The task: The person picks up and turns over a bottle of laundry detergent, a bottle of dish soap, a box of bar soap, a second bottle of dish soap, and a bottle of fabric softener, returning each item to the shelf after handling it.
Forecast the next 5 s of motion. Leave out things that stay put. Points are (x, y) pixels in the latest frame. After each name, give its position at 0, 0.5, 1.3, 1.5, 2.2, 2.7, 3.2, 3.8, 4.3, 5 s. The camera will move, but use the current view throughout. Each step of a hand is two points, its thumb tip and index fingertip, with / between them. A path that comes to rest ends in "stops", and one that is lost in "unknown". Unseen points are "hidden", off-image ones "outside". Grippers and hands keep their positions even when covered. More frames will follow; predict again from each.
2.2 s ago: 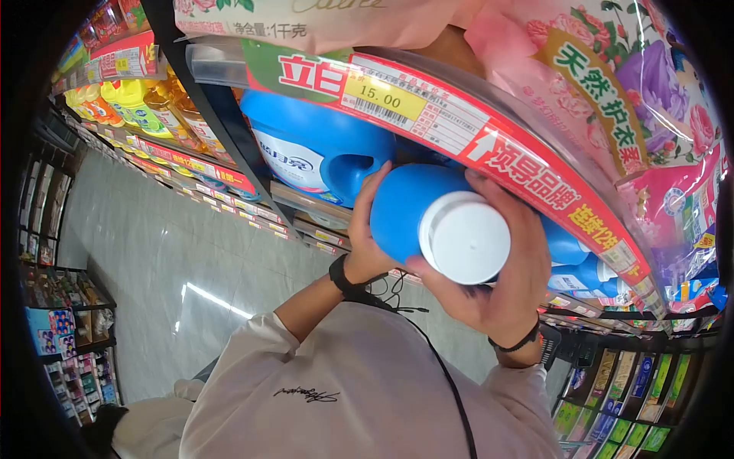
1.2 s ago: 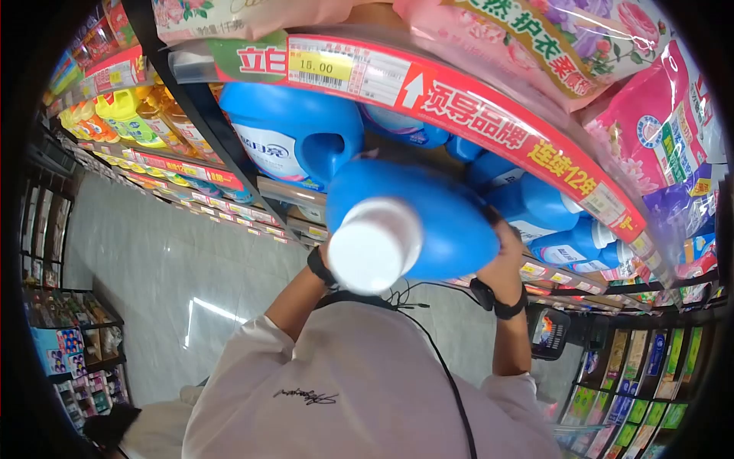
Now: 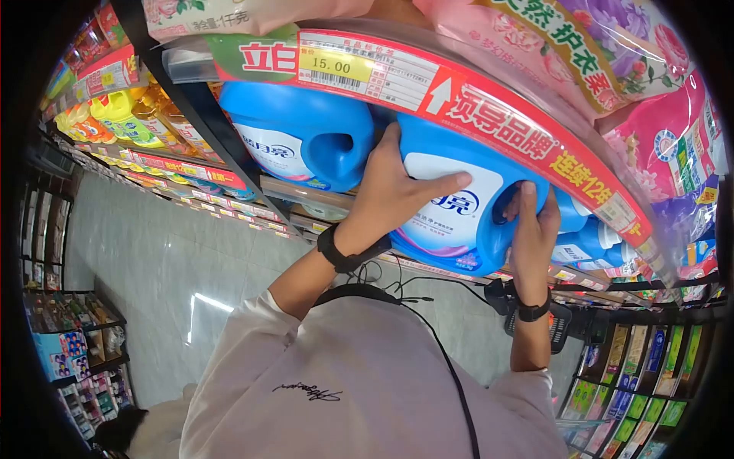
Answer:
blue laundry detergent bottle with white cap: (464, 201) (461, 192) (451, 169) (441, 158) (114, 186) stops
yellow dish soap jug with red pump and green label: (124, 116) (124, 116) (124, 116) (124, 116) (124, 116) (124, 116) (124, 116) (129, 114) (114, 133) (78, 177)
left hand: (466, 177)/(432, 128) (459, 144)/(450, 117) (461, 153)/(442, 114) (458, 164)/(418, 96) (375, 241)/(378, 222) (166, 288)/(173, 283) (134, 293)/(142, 290) (92, 245)/(99, 243) (104, 193)/(113, 193) (97, 194)/(108, 163)
right hand: (528, 181)/(520, 178) (525, 165)/(518, 161) (504, 157)/(504, 146) (498, 163)/(515, 147) (437, 212)/(484, 181) (389, 236)/(422, 220) (142, 197)/(133, 176) (118, 98)/(121, 81) (96, 129)/(95, 112) (69, 158)/(62, 160)

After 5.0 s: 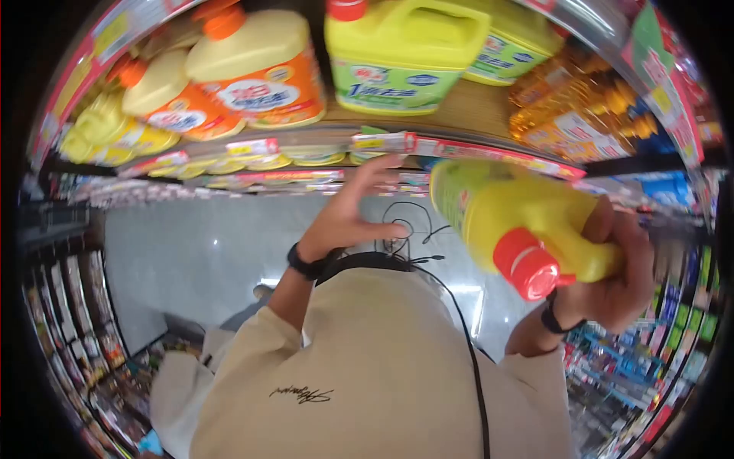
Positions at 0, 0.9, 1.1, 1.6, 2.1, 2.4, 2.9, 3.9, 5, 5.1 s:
yellow dish soap jug with red pump and green label: (522, 224) (369, 227) (381, 231) (383, 233) (377, 227) (332, 243) (289, 287) (321, 229) (538, 143) (529, 130)
left hand: (403, 231)/(401, 163) (349, 309)/(334, 227) (359, 320)/(346, 232) (352, 314)/(340, 227) (330, 277)/(336, 217) (269, 251)/(301, 189) (247, 288)/(308, 226) (239, 235)/(288, 186) (518, 202)/(504, 111) (517, 183)/(500, 98)
right hand: (594, 199)/(617, 213) (403, 238)/(375, 188) (422, 255)/(381, 201) (431, 240)/(387, 201) (399, 226)/(373, 196) (449, 348)/(345, 244) (475, 312)/(334, 286) (376, 314)/(349, 248) (523, 162)/(556, 132) (515, 155)/(547, 125)

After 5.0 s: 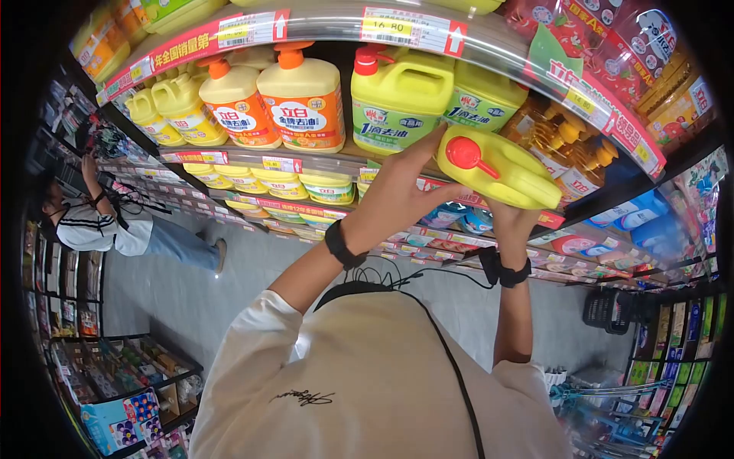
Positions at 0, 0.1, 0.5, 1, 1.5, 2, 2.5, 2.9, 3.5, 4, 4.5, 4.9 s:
yellow dish soap jug with red pump and green label: (497, 169) (492, 161) (491, 144) (487, 123) (477, 128) (477, 128) (477, 128) hidden hidden hidden hidden hidden
left hand: (465, 193)/(452, 129) (466, 182)/(452, 123) (475, 158)/(452, 114) (449, 153)/(436, 144) (298, 237)/(296, 238) (223, 289)/(228, 290) (189, 328)/(194, 328) (167, 330)/(171, 330) (121, 295)/(126, 297) (105, 323)/(109, 327) (81, 349)/(82, 357) (86, 360)/(88, 367)
right hand: (484, 184)/(511, 158) (479, 180)/(506, 155) (480, 168)/(543, 149) (470, 153)/(512, 119) (458, 140)/(501, 110) (391, 172)/(391, 160) (229, 213)/(227, 209) (185, 216)/(188, 213) (148, 211)/(150, 208) (114, 220)/(116, 217) (89, 248)/(91, 246) (73, 274)/(74, 274)

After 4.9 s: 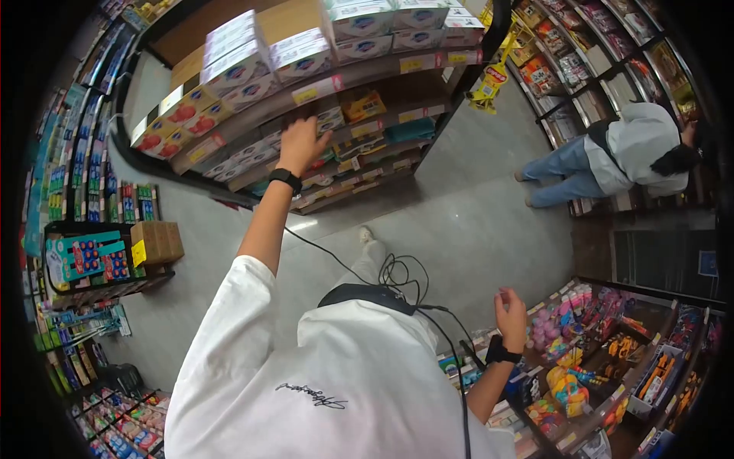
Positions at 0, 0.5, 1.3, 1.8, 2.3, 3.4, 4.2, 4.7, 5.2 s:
white and yellow Safeguard soap box: (329, 117) (336, 131) (468, 122) (485, 108) (449, 111) (383, 117) (330, 115) (314, 117) (314, 117)
left hand: (328, 134)/(314, 124) (331, 144)/(328, 123) (436, 93)/(447, 104) (451, 92)/(455, 87) (421, 78)/(436, 81) (349, 91)/(373, 90) (306, 136)/(300, 134) (256, 240)/(266, 236) (244, 226)/(253, 222)
right hand: (500, 294)/(504, 289) (510, 226)/(512, 224) (483, 114)/(465, 97) (519, 65)/(476, 84) (463, 93)/(444, 79) (415, 114)/(403, 96) (350, 118)/(355, 114) (330, 116)/(338, 102) (437, 184)/(437, 183)

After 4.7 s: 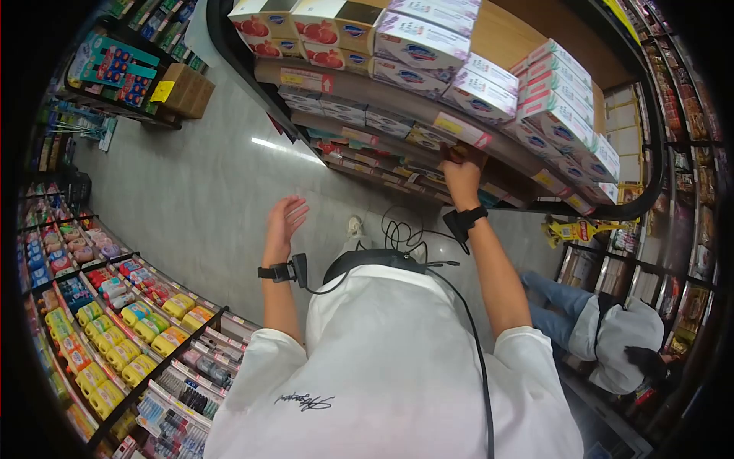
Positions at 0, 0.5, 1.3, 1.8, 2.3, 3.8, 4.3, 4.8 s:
yellow Liby ginger dish soap jug with yellow cap: hidden hidden hidden hidden (133, 381) (128, 366) (119, 364) (93, 361)
left hand: (287, 197)/(297, 198) (284, 175)/(294, 175) (243, 301)/(249, 295) (190, 372)/(194, 366) (177, 384)/(179, 378) (134, 362)/(138, 358) (131, 355)/(139, 359) (97, 350)/(103, 364)
right hand: (443, 147)/(459, 141) (465, 257)/(466, 256) (440, 304)/(440, 308) (334, 246)/(335, 249) (189, 227)/(195, 225) (123, 355)/(122, 355) (114, 353)/(112, 355) (85, 361)/(86, 363)

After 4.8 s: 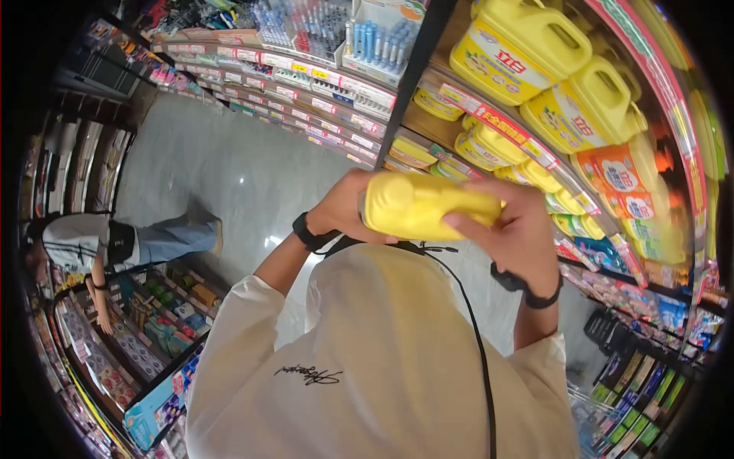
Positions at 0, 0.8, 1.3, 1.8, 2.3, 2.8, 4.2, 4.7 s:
yellow Liby ginger dish soap jug with yellow cap: (430, 208) (421, 224) (422, 229) (426, 223) (420, 222) (433, 216) (433, 218) (440, 141)
left hand: (395, 238)/(414, 184) (390, 182)/(422, 186) (385, 178)/(420, 191) (387, 173)/(424, 190) (399, 191)/(419, 193) (407, 263)/(422, 207) (400, 223)/(419, 183) (331, 174)/(327, 159)
right hand: (458, 225)/(473, 207) (496, 166)/(454, 155) (483, 176)/(465, 152) (472, 180)/(468, 154) (483, 168)/(448, 158) (461, 222)/(468, 179) (441, 232)/(458, 195) (443, 159)/(468, 140)

